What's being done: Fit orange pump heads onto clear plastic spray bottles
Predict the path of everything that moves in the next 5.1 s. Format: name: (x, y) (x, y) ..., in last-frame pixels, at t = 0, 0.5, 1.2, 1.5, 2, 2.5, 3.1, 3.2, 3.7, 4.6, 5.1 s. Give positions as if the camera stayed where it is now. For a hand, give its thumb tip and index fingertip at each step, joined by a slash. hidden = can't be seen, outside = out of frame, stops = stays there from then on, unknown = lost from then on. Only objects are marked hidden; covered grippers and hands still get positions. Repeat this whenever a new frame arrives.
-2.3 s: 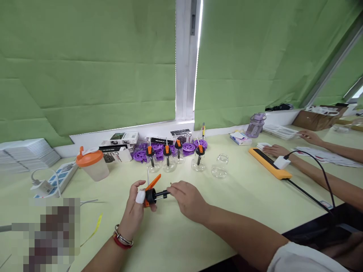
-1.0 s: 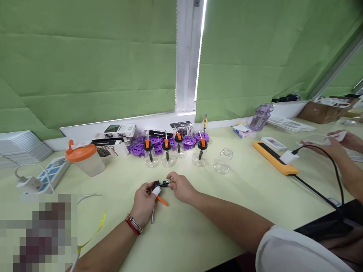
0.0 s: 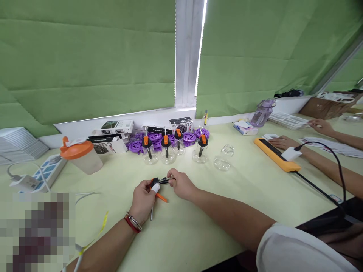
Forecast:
black pump head cap with spout: (155, 182) (154, 182) (154, 182) (154, 182) (155, 182) (155, 182) (154, 182) (154, 182) (155, 182) (138, 179) (132, 182)
orange trigger lever: (161, 197) (161, 197) (160, 198) (160, 198) (160, 198) (161, 198) (160, 198) (160, 198) (161, 198) (143, 195) (135, 193)
black pump tube: (167, 180) (166, 180) (167, 180) (167, 180) (167, 180) (167, 181) (167, 180) (167, 180) (167, 180) (181, 177) (183, 178)
left hand: (161, 184)/(158, 181) (161, 183)/(157, 182) (160, 184)/(157, 182) (160, 183)/(157, 182) (160, 184)/(157, 182) (160, 184)/(157, 182) (160, 184)/(156, 182) (160, 184)/(156, 182) (160, 184)/(157, 182) (140, 180)/(135, 179) (152, 186)/(157, 189)
right hand: (171, 181)/(168, 179) (171, 181)/(167, 179) (171, 181)/(167, 179) (171, 181)/(167, 179) (171, 181)/(167, 179) (171, 182)/(166, 180) (170, 182)/(167, 179) (170, 182)/(167, 180) (171, 181)/(166, 178) (182, 177)/(182, 178) (184, 178)/(184, 179)

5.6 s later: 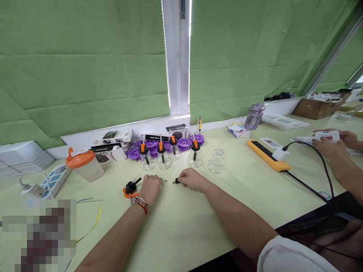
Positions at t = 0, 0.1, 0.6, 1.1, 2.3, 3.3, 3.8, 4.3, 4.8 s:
left hand: (154, 186)/(161, 188) (158, 185)/(165, 186) (165, 186)/(168, 190) (164, 182)/(167, 184) (170, 174)/(175, 178) (164, 179)/(172, 179) (167, 183)/(174, 186) (169, 181)/(174, 185) (170, 182)/(176, 183)
right hand: (179, 181)/(179, 182) (179, 181)/(179, 182) (179, 180)/(180, 180) (178, 175)/(176, 176) (178, 182)/(176, 180) (178, 174)/(176, 175) (180, 174)/(178, 175) stops

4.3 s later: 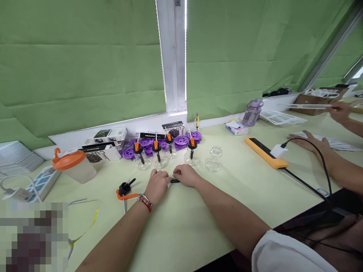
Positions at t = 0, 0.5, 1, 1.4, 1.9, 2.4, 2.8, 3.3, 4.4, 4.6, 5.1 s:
black pump head cap with spout: (125, 188) (125, 188) (125, 188) (126, 189) (133, 194) (135, 199) (129, 203) (123, 189) (118, 191) (106, 196) (104, 202)
orange trigger lever: (126, 196) (126, 196) (129, 199) (131, 201) (114, 223) (115, 207) (116, 203) (107, 212) (95, 219) (100, 207) (95, 208)
thin metal piston rod: hidden hidden hidden (133, 183) (137, 182) (142, 181) (146, 180) (141, 185) hidden hidden (136, 189)
left hand: (165, 182)/(171, 185) (166, 182)/(172, 182) (143, 173)/(147, 170) (130, 190)/(125, 189) (135, 199)/(138, 180) (137, 203)/(144, 195) (131, 204)/(138, 195) (129, 192)/(130, 183) (122, 182)/(126, 173) (114, 183)/(115, 180) (105, 195)/(106, 193)
right hand: (175, 176)/(174, 176) (175, 176)/(175, 177) (174, 174)/(175, 176) (175, 170)/(176, 173) (152, 190)/(151, 188) (142, 188)/(145, 192) (150, 171)/(153, 176) (145, 190)/(147, 195) (134, 192)/(134, 190) (125, 201)/(126, 191) (187, 150)/(196, 137)

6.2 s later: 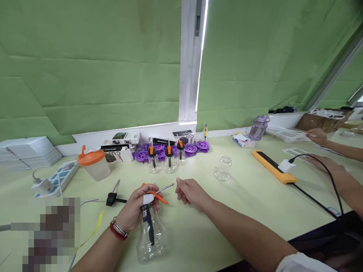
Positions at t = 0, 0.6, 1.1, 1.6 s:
right hand: (175, 180)/(177, 195) (169, 184)/(172, 189) stops

